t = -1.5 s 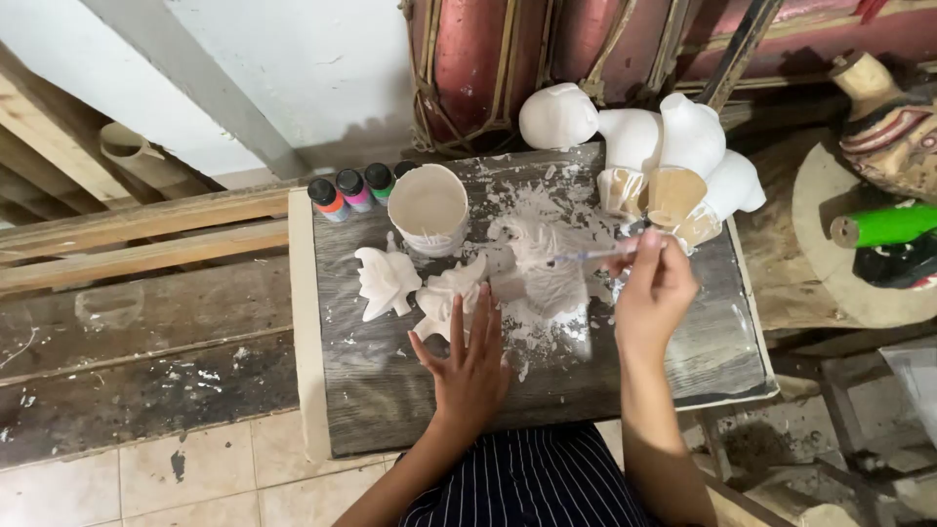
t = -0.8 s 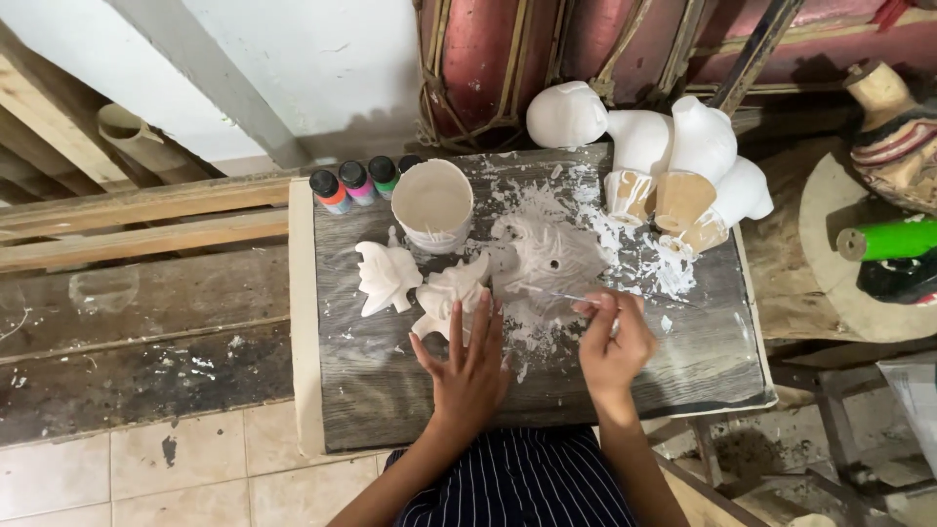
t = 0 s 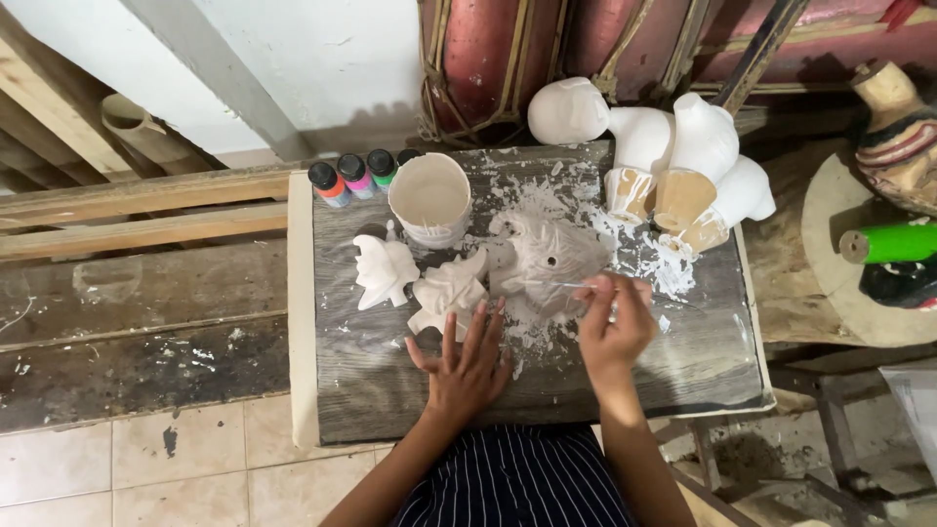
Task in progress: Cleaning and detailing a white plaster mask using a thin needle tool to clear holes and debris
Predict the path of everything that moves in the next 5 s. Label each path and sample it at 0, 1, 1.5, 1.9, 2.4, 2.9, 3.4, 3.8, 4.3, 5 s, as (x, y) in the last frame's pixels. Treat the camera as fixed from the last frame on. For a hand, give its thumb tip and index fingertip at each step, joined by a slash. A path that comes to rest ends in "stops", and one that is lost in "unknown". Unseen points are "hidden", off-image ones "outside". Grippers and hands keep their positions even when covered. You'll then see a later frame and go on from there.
thin brush-like detailing tool: (574, 285) (539, 277) (558, 271) (542, 271) (567, 273) (561, 287) (548, 293) (574, 297) (547, 308) (556, 303)
right hand: (602, 280)/(586, 290) (563, 269)/(552, 283) (583, 265)/(568, 274) (562, 261)/(550, 273) (594, 266)/(579, 278) (590, 278)/(573, 290) (573, 285)/(557, 300) (607, 288)/(584, 301) (579, 302)/(560, 313) (584, 300)/(565, 313)

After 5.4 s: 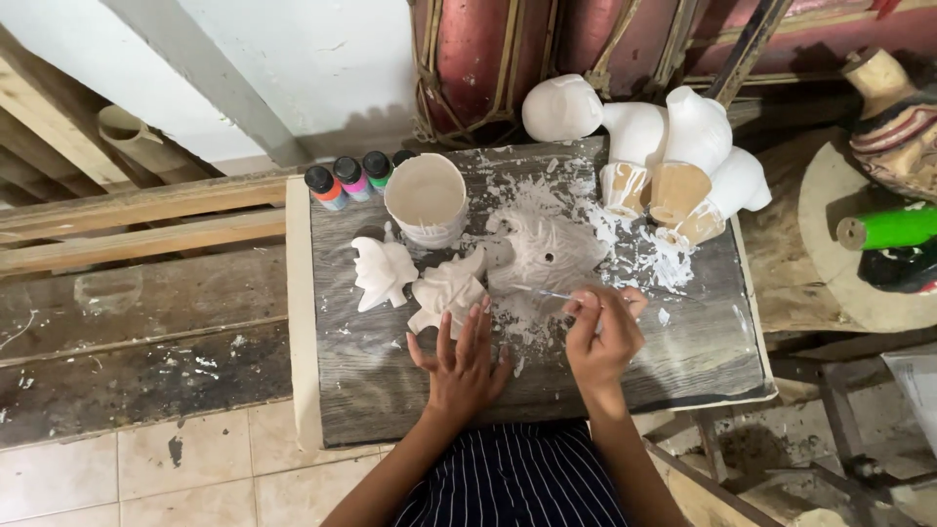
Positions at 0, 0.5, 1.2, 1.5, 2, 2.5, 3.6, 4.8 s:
thin brush-like detailing tool: (559, 296) (563, 285) (568, 268) (564, 258) (563, 248) (575, 242) (612, 221) (576, 202)
right hand: (590, 290)/(569, 303) (591, 280)/(571, 289) (589, 249)/(573, 271) (583, 238)/(571, 258) (581, 231)/(572, 248) (594, 226)/(577, 239) (643, 205)/(613, 221) (629, 175)/(599, 194)

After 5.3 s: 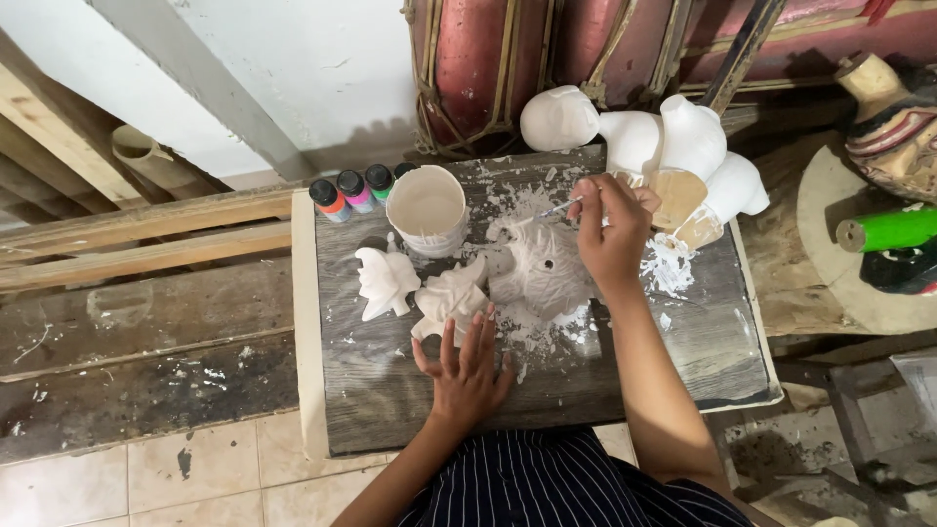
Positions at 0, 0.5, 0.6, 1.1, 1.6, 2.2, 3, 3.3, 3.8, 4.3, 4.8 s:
thin brush-like detailing tool: (564, 206) (541, 213) (541, 213) (544, 220) (579, 224) (592, 230) (616, 242) (622, 236) (620, 235) (625, 229) (628, 222)
left hand: (504, 355)/(495, 312) (503, 354)/(494, 312) (504, 355)/(495, 313) (502, 355)/(493, 313) (504, 357)/(495, 314) (505, 354)/(498, 314) (522, 338)/(508, 306) (544, 324)/(525, 294) stops
right hand: (588, 178)/(573, 203) (549, 192)/(545, 206) (552, 195)/(549, 204) (559, 196)/(556, 212) (614, 196)/(593, 219) (645, 203)/(617, 223) (663, 215)/(636, 234) (670, 212)/(641, 227) (667, 207)/(639, 225) (668, 199)/(642, 224) (677, 198)/(648, 219)

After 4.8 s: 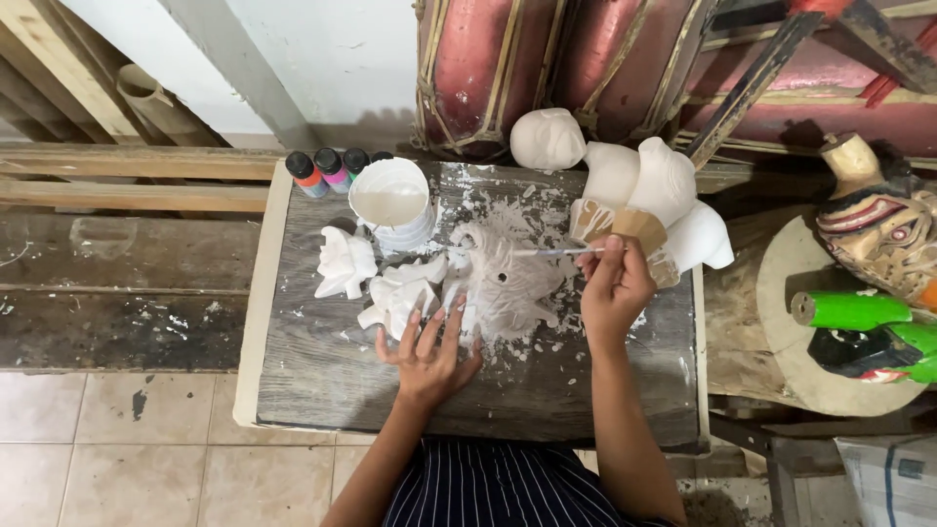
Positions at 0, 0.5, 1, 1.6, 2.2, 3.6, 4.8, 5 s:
thin brush-like detailing tool: (568, 250) (567, 246) (557, 241) (562, 278) (576, 300) (581, 273) (571, 258) (576, 261)
left hand: (476, 338)/(463, 306) (476, 338)/(464, 308) (472, 340)/(461, 310) (472, 342)/(465, 314) (476, 362)/(477, 339) stops
right hand: (616, 236)/(587, 251) (615, 235)/(588, 244) (609, 233)/(581, 242) (619, 280)/(588, 286) (642, 314)/(605, 315) (646, 279)/(612, 280) (631, 260)/(595, 265) (635, 268)/(602, 268)

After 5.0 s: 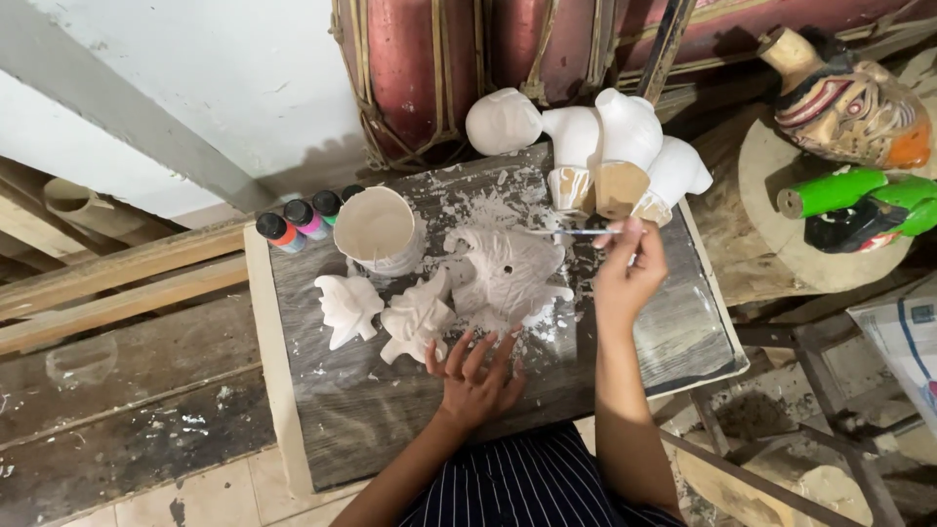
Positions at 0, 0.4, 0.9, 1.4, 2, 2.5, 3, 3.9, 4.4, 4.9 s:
thin brush-like detailing tool: (583, 231) (582, 256) (620, 265) (609, 287) (585, 297) (608, 296) (560, 224) (368, 222) (524, 205) (569, 290)
left hand: (518, 361)/(515, 335) (516, 359)/(516, 335) (519, 358)/(517, 337) (514, 357)/(512, 334) (519, 354)/(510, 333) (515, 349)/(502, 326) (508, 339)/(485, 320) (496, 343)/(475, 321) (494, 345)/(461, 336) (499, 357)/(472, 355)
right hand: (642, 220)/(610, 229) (646, 240)/(614, 252) (687, 262)/(651, 268) (675, 285)/(639, 289) (638, 287)/(609, 299) (676, 285)/(644, 294) (608, 199)/(584, 214) (377, 215)/(381, 220) (576, 166)/(548, 185) (614, 263)/(588, 281)

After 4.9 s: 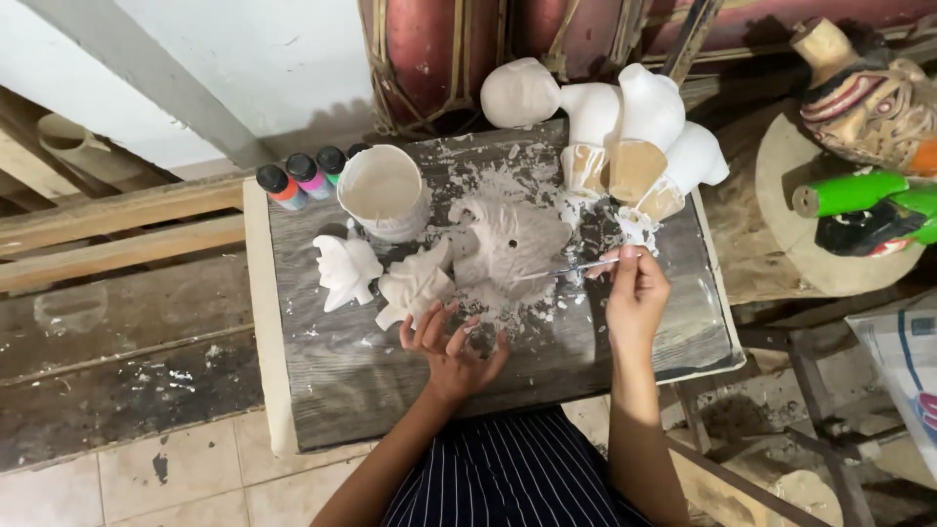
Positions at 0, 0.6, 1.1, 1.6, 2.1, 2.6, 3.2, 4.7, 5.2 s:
thin brush-like detailing tool: (580, 266) (576, 258) (557, 257) (540, 257) (535, 263) (530, 254) (558, 250) (576, 243) (576, 237)
left hand: (500, 330)/(474, 324) (497, 331)/(476, 327) (497, 331)/(476, 327) (498, 328)/(476, 323) (497, 325)/(475, 320) (499, 319)/(473, 308) (498, 312)/(468, 303) (503, 309)/(474, 295) (510, 314)/(485, 293)
right hand: (629, 242)/(600, 259) (613, 229)/(590, 248) (582, 223)/(565, 247) (554, 228)/(545, 253) (550, 232)/(544, 256) (549, 221)/(542, 242) (564, 224)/(559, 247) (598, 209)/(589, 230) (597, 201)/(588, 222)

